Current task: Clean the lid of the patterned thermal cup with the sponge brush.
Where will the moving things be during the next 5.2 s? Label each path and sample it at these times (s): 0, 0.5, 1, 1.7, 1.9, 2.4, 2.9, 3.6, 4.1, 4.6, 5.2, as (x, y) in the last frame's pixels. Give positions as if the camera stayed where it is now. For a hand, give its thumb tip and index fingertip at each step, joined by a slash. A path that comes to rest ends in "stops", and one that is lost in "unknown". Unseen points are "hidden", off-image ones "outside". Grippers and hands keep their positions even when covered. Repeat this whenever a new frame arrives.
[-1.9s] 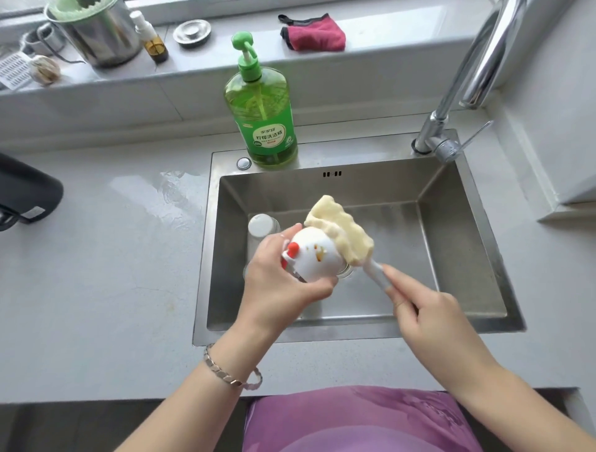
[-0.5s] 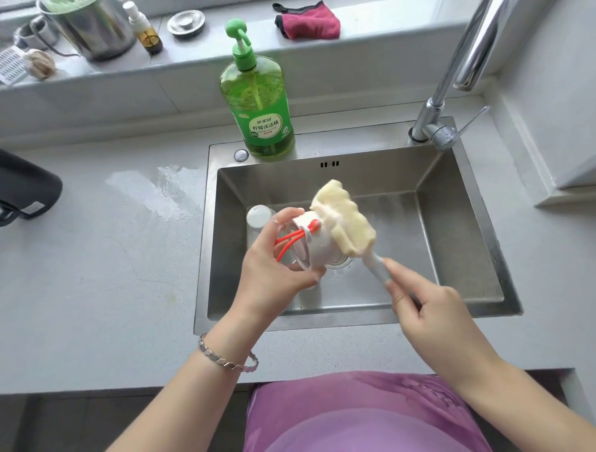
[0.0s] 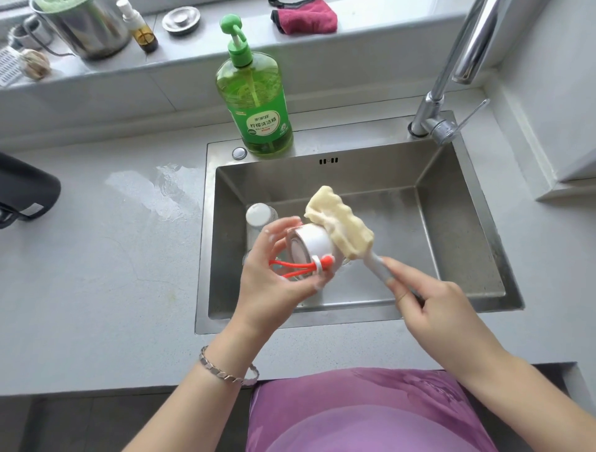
white cup lid with red loop: (313, 250) (292, 248) (307, 241) (305, 239) (313, 234) (315, 239) (304, 225) (324, 240) (310, 216) (304, 241) (315, 255)
yellow sponge brush with blue handle: (343, 225) (322, 239) (342, 225) (335, 231) (348, 218) (344, 217) (348, 225) (358, 219) (357, 220) (334, 232) (333, 235)
left hand: (338, 270)/(309, 220) (327, 265)/(298, 213) (323, 269)/(301, 218) (331, 258)/(307, 211) (333, 259)/(310, 207) (321, 268)/(306, 214) (317, 261)/(292, 208) (336, 268)/(307, 207) (330, 241)/(296, 199) (335, 261)/(306, 210) (331, 271)/(313, 224)
right hand: (387, 280)/(365, 258) (377, 290)/(352, 266) (385, 282)/(363, 260) (384, 285)/(362, 261) (390, 268)/(370, 246) (389, 262)/(369, 242) (381, 266)/(366, 246) (394, 272)/(382, 256) (377, 278)/(364, 252) (397, 274)/(367, 250) (401, 273)/(374, 251)

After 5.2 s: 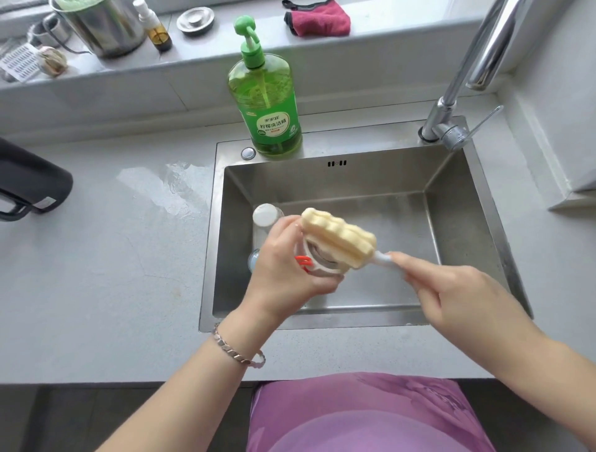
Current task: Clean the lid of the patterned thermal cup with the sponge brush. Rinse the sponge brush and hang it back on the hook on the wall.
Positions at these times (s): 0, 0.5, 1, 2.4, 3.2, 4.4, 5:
white cup lid with red loop: (321, 258) (309, 247) (321, 252) (398, 182) (403, 177) (347, 232) (351, 229)
yellow sponge brush with blue handle: (341, 239) (356, 232) (349, 242) (450, 154) (456, 135) (427, 167) (421, 167)
chrome faucet lever: (478, 126) (478, 126) (478, 126) (490, 118) (494, 123) (492, 115) (492, 115)
left hand: (337, 275)/(321, 226) (323, 270)/(303, 223) (343, 273)/(321, 225) (417, 198)/(388, 163) (418, 197)/(397, 160) (365, 248)/(338, 215) (370, 245)/(341, 213)
right hand: (408, 280)/(381, 257) (412, 266)/(391, 240) (402, 283)/(388, 263) (486, 130)/(487, 101) (500, 115)/(489, 122) (414, 179)/(406, 166) (399, 163)/(391, 155)

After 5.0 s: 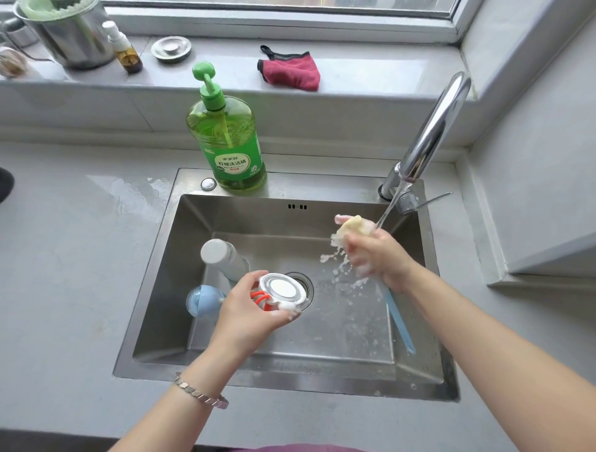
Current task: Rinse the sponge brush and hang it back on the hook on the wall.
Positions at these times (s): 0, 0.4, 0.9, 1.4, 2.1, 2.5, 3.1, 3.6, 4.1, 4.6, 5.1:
white cup lid with red loop: (281, 293) (281, 294) (288, 280) (280, 280) (274, 275) (286, 270) (308, 253) (300, 252) (284, 259) (258, 273) (260, 273)
yellow sponge brush with blue handle: (359, 238) (359, 244) (426, 213) (381, 184) (340, 199) (347, 216) (450, 204) (454, 203) (416, 201) (339, 214) (333, 212)
curved chrome faucet spout: (438, 123) (438, 123) (438, 118) (407, 100) (416, 109) stops
left hand: (298, 312)/(274, 273) (297, 314)/(275, 275) (303, 299)/(282, 259) (295, 299)/(275, 262) (291, 294)/(268, 256) (300, 290)/(280, 253) (320, 273)/(301, 235) (315, 273)/(294, 235) (297, 280)/(276, 242) (276, 294)/(251, 256) (277, 294)/(252, 254)
right hand: (339, 230)/(333, 220) (346, 224)/(355, 243) (412, 162)/(408, 165) (369, 133)/(363, 144) (329, 178)/(319, 178) (337, 186)/(343, 210) (442, 191)/(441, 197) (444, 198)/(442, 201) (401, 182)/(403, 192) (330, 189)/(320, 184) (328, 180)/(332, 215)

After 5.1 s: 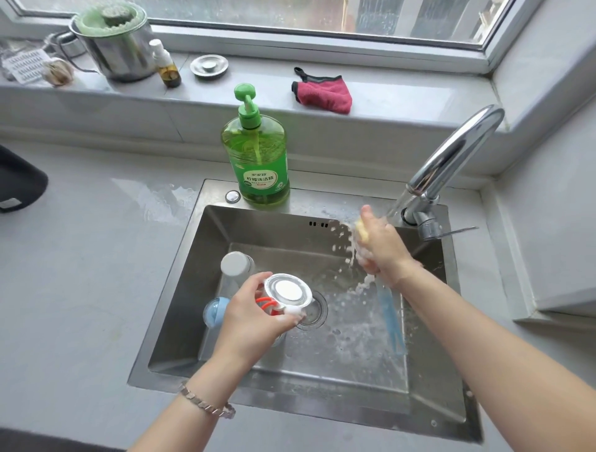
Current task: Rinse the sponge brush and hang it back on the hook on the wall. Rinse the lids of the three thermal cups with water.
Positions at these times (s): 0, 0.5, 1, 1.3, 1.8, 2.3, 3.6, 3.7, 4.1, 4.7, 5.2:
white cup lid with red loop: (287, 294) (299, 293) (402, 188) (543, 76) outside outside (372, 227) (379, 233) (390, 235) (386, 256) (376, 241)
yellow sponge brush with blue handle: (364, 238) (387, 282) (517, 269) outside hidden hidden outside hidden hidden hidden hidden
left hand: (303, 316)/(279, 274) (312, 317)/(293, 274) (415, 227)/(399, 150) (553, 118)/(551, 16) outside outside (375, 261)/(371, 208) (382, 268)/(375, 213) (410, 260)/(391, 222) (356, 256)/(367, 246) (386, 210)/(389, 224)
right hand: (360, 205)/(363, 240) (403, 283)/(383, 272) (507, 280)/(505, 272) outside unknown

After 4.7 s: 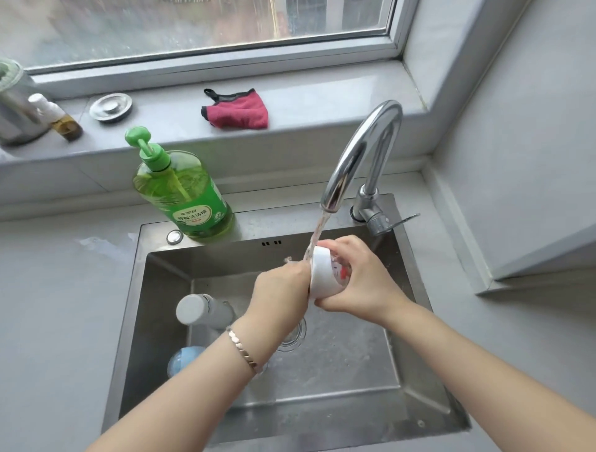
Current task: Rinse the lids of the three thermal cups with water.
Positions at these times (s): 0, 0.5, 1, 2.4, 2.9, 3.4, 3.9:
white cup lid with red loop: (329, 272) (306, 266) (300, 268) (276, 265) (314, 263) (311, 276) (231, 369)
left hand: (300, 279)/(310, 264) (302, 237)/(317, 245) (278, 235)/(296, 244) (258, 242)/(281, 256) (309, 235)/(324, 243) (296, 252)/(311, 266) (253, 384)/(226, 336)
right hand: (317, 302)/(311, 245) (311, 233)/(301, 244) (281, 240)/(281, 242) (322, 222)/(328, 242) (324, 272)/(342, 237) (361, 298)/(359, 291) (317, 341)/(311, 343)

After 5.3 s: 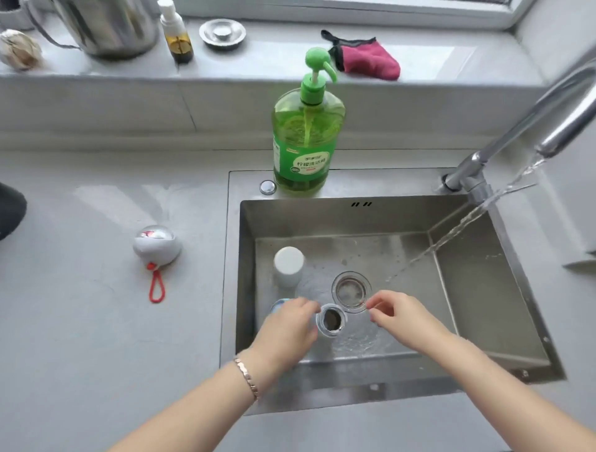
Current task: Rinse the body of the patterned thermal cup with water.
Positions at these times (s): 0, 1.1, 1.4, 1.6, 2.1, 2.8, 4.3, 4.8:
white patterned thermal cup body: (331, 320) (400, 259) (439, 245) (450, 238) (433, 235) (418, 237) (451, 237) (453, 235)
left hand: (314, 318)/(318, 302) (421, 258)/(430, 254) (454, 217)/(468, 233) (452, 198)/(464, 225) (446, 195)/(465, 217) (442, 200)/(442, 231) (457, 209)/(459, 216) (508, 197)/(467, 201)
right hand: (370, 312)/(364, 311) (460, 270)/(454, 247) (498, 232)/(486, 221) (526, 234)/(515, 211) (509, 207)/(479, 207) (462, 194)/(453, 228) (530, 241)/(505, 217) (485, 263)/(485, 219)

